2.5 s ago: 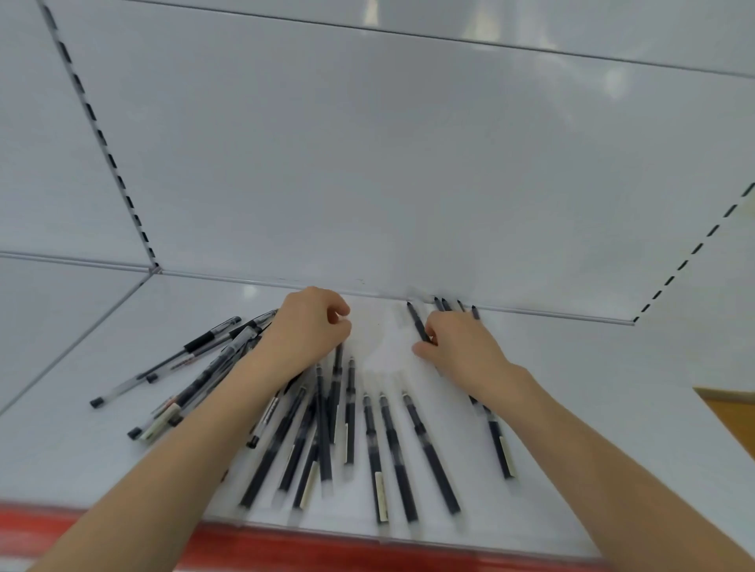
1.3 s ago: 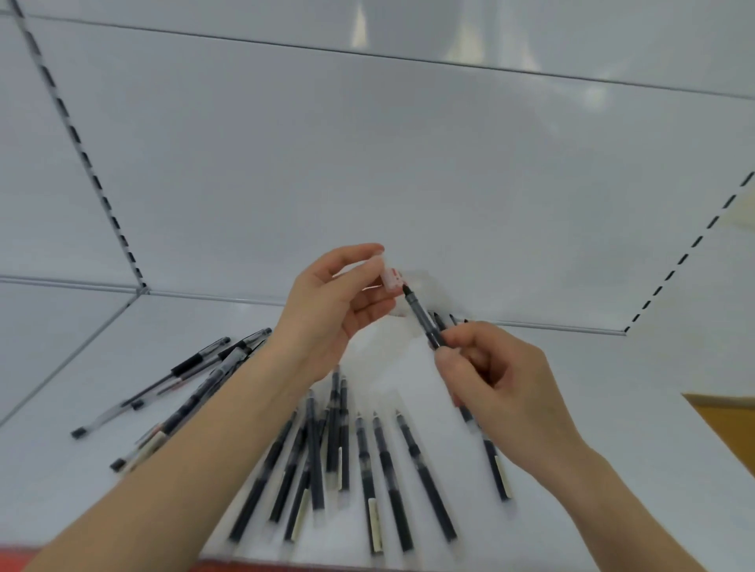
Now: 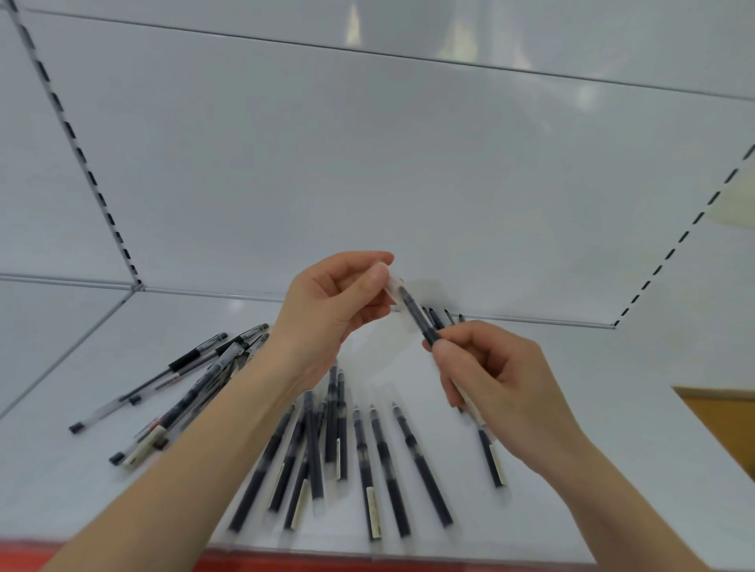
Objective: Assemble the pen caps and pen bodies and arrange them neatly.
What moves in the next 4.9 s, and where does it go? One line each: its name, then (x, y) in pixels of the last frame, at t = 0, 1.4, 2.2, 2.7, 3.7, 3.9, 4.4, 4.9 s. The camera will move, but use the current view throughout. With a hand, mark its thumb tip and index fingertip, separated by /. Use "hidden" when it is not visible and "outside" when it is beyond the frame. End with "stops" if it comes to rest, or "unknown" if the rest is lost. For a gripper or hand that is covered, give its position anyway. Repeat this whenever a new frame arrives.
black pen: hidden (492, 361) (452, 353) (440, 364) (450, 372) (442, 374) (457, 369) (392, 437)
translucent pen cap: hidden hidden (394, 284) (386, 286) (388, 294) (388, 292) (423, 301) hidden
left hand: (385, 268)/(398, 259) (402, 320)/(418, 305) (386, 263)/(393, 257) (383, 268)/(402, 252) (385, 273)/(391, 276) (385, 272)/(390, 262) (417, 281)/(416, 272) (387, 349)/(381, 348)
right hand: (432, 346)/(424, 362) (485, 356)/(485, 355) (445, 351)/(439, 359) (437, 363)/(430, 376) (449, 363)/(432, 378) (438, 367)/(424, 377) (442, 354)/(441, 374) (463, 424)/(481, 426)

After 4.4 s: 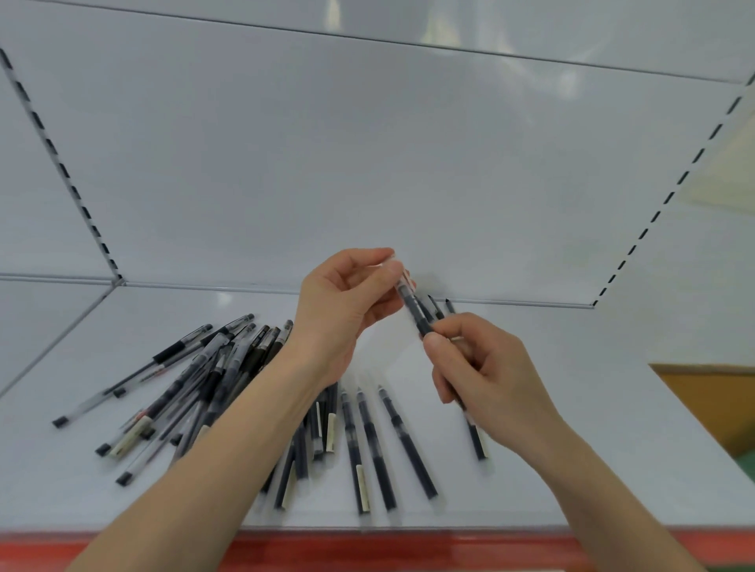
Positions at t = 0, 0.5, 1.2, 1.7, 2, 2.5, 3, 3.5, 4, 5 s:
black pen: (433, 343) (377, 416) stops
black pen with label: (471, 420) (467, 411) (490, 380) (486, 352) (461, 333) (436, 351) (427, 355) (293, 425) stops
black pen with label: hidden hidden hidden hidden (400, 326) (400, 326) (400, 326) (400, 323) (447, 317) (453, 345)
translucent pen cap: hidden hidden hidden (428, 301) (401, 293) (388, 295) (390, 304) hidden hidden hidden
left hand: (397, 263)/(396, 255) (372, 334)/(366, 333) (439, 337)/(422, 331) (430, 301)/(433, 305) (397, 294)/(409, 293) (397, 296)/(391, 275) (387, 284)/(390, 279) (333, 313)/(331, 318) (354, 289)/(355, 278) (374, 292)/(370, 289)
right hand: (423, 333)/(422, 352) (447, 403)/(465, 404) (481, 370)/(483, 381) (479, 347)/(481, 359) (459, 340)/(459, 352) (439, 359)/(440, 374) (416, 347)/(420, 370) (386, 318)/(406, 335) (449, 329)/(448, 333) (452, 361)/(452, 358)

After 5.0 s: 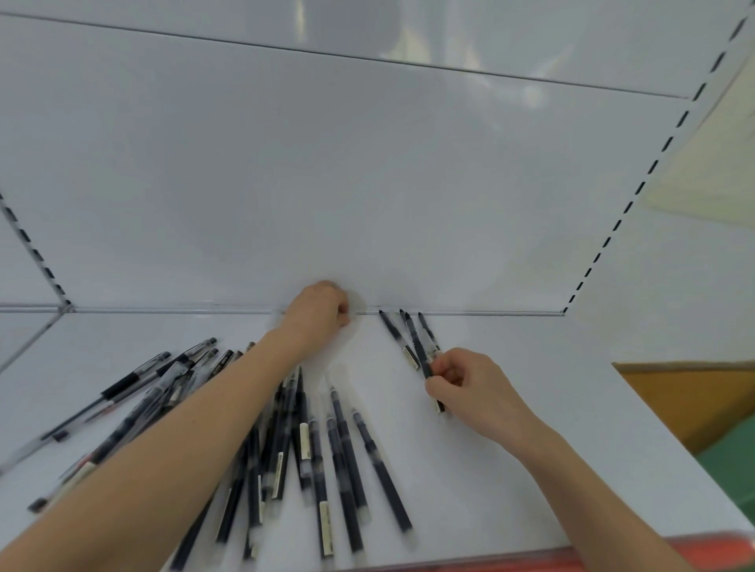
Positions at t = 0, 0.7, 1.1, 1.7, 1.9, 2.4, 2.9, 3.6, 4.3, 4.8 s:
black pen with label: (425, 363) (382, 319) (368, 339) (370, 382) (360, 378) (372, 365) (361, 387) (311, 447) (314, 457) (314, 457)
black pen with label: hidden hidden hidden hidden hidden hidden hidden (397, 345) (393, 344) (417, 343)
translucent pen cap: hidden (315, 300) (305, 296) (299, 309) (296, 302) (306, 296) (292, 306) (291, 383) (259, 396) (259, 396)
left hand: (345, 309)/(342, 305) (312, 286)/(325, 264) (291, 287)/(308, 289) (289, 280)/(306, 262) (284, 277)/(287, 267) (291, 290)/(312, 273) (285, 287)/(295, 286) (296, 340)/(293, 357) (278, 311)/(264, 307) (320, 286)/(330, 285)
right hand: (425, 380)/(425, 376) (388, 337)/(387, 349) (373, 355)/(376, 369) (360, 360)/(347, 398) (350, 370)/(337, 400) (364, 354)/(353, 389) (353, 377)/(339, 412) (386, 336)/(392, 354) (391, 339)/(385, 326) (409, 337)/(408, 327)

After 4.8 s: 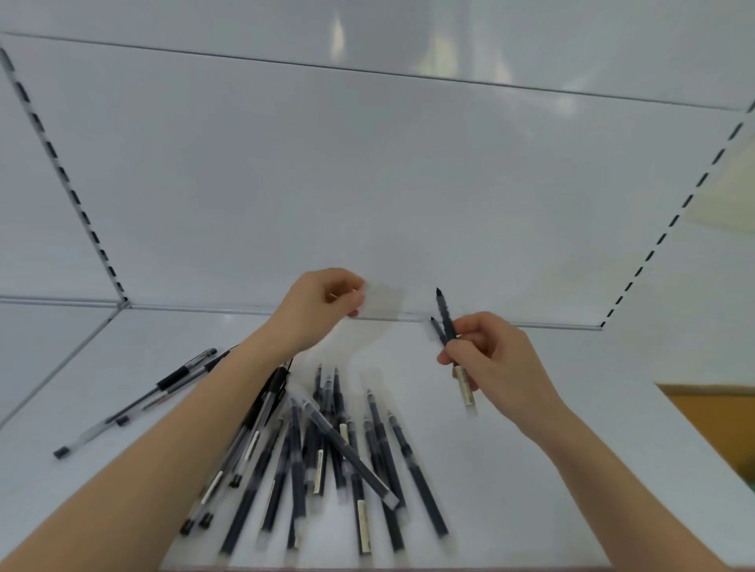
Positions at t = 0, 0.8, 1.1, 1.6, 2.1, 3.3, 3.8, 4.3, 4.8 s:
black pen with label: (455, 350) (432, 347) (419, 367) (463, 396) (403, 420) (403, 414) stops
black pen: hidden hidden (447, 346) (447, 346) (452, 349) (488, 347) (481, 350) (450, 389) (432, 414)
black pen with label: hidden hidden (500, 341) (500, 341) (500, 341) (500, 341) (500, 341) (500, 341) (515, 352)
translucent pen cap: (361, 290) (370, 296) (372, 309) (417, 336) hidden hidden hidden hidden hidden
translucent pen cap: hidden hidden hidden hidden hidden (418, 281) (439, 296) (424, 341) hidden
left hand: (359, 292)/(369, 291) (353, 291)/(377, 271) (363, 290)/(369, 281) (417, 318)/(415, 322) (397, 350)/(385, 345) (408, 261)/(416, 257) (430, 281)/(434, 275) (424, 324)/(425, 325) (440, 335)/(445, 320)
right hand: (447, 344)/(446, 334) (439, 350)/(419, 346) (414, 362)/(411, 376) (444, 375)/(443, 393) (458, 355)/(468, 357) (481, 351)/(474, 360) (474, 348)/(465, 362) (495, 360)/(492, 382) (521, 355)/(516, 358)

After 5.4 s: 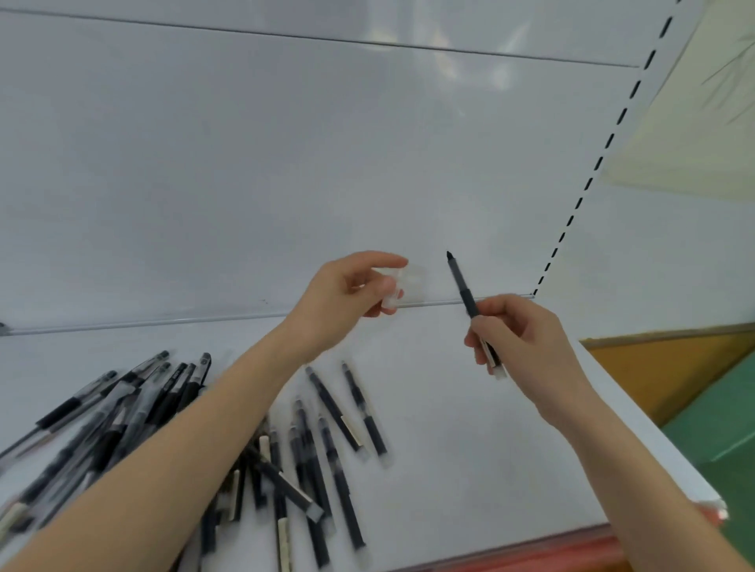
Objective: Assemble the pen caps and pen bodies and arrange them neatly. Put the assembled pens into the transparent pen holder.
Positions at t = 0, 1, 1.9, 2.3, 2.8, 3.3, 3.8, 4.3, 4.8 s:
black pen with label: (474, 314) (320, 336) (309, 376) (324, 379) (329, 425) (330, 415) (310, 376) outside hidden
translucent pen cap: (394, 291) (303, 267) (302, 290) (308, 326) (317, 363) (317, 356) (306, 310) (86, 253) hidden
bunch of black pens: hidden hidden hidden hidden (175, 452) (182, 428) (158, 380) outside hidden
clear gel pen with black grip: hidden hidden hidden hidden hidden hidden (172, 353) outside hidden
left hand: (392, 278)/(409, 267) (297, 269)/(319, 252) (299, 272)/(302, 265) (290, 329)/(270, 283) (235, 435)/(157, 435) (233, 409)/(188, 404) (192, 345)/(174, 366) (3, 419)/(26, 400) unknown
right hand: (473, 322)/(466, 317) (378, 333)/(357, 327) (332, 345)/(331, 368) (348, 362)/(349, 383) (331, 398)/(348, 403) (334, 388)/(357, 388) (314, 352)/(324, 362) (63, 349)/(45, 335) unknown

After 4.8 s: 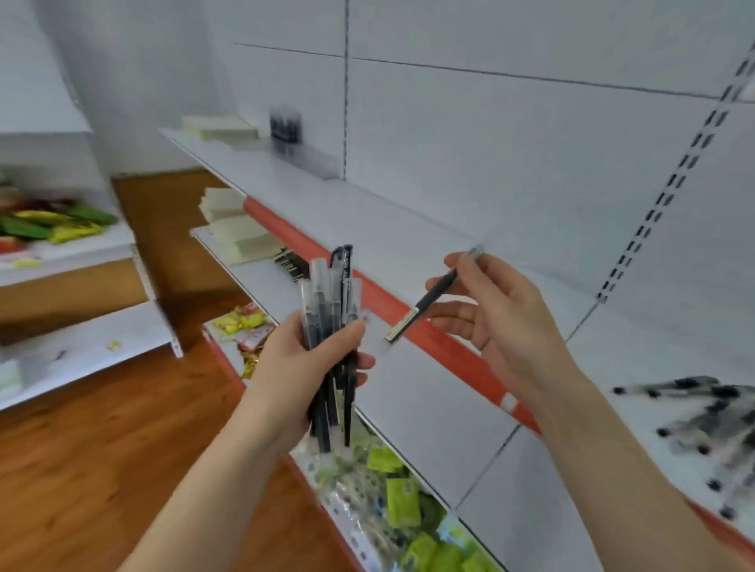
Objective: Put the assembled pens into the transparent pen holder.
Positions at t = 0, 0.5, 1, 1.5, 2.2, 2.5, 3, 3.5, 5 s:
black pen with label: (432, 296) (204, 247) (162, 175) (193, 153) (300, 119) (302, 133) (303, 139) hidden hidden
translucent pen cap: (480, 248) (218, 206) (170, 147) (203, 134) (306, 103) (308, 118) (310, 125) hidden hidden
bunch of black pens: (329, 348) (91, 310) (67, 205) (115, 151) (223, 130) (235, 126) (244, 127) (246, 127) (257, 132)
clear gel pen with black grip: (347, 330) (89, 289) (65, 191) (117, 143) (229, 120) (241, 118) (251, 121) (256, 119) (309, 112)
left hand: (364, 321)/(358, 317) (101, 278)/(108, 274) (75, 183)/(80, 184) (121, 139)/(128, 139) (231, 122)/(235, 120) (243, 121)/(245, 118) (253, 126)/(254, 121) (255, 124)/(257, 120) (264, 127)/(271, 128)
right hand: (454, 256)/(442, 265) (204, 224)/(205, 222) (161, 155)/(169, 152) (197, 137)/(202, 136) (301, 109)/(307, 106) (306, 125)/(307, 121) (305, 131)/(308, 132) (259, 112)/(260, 115) (313, 104)/(312, 106)

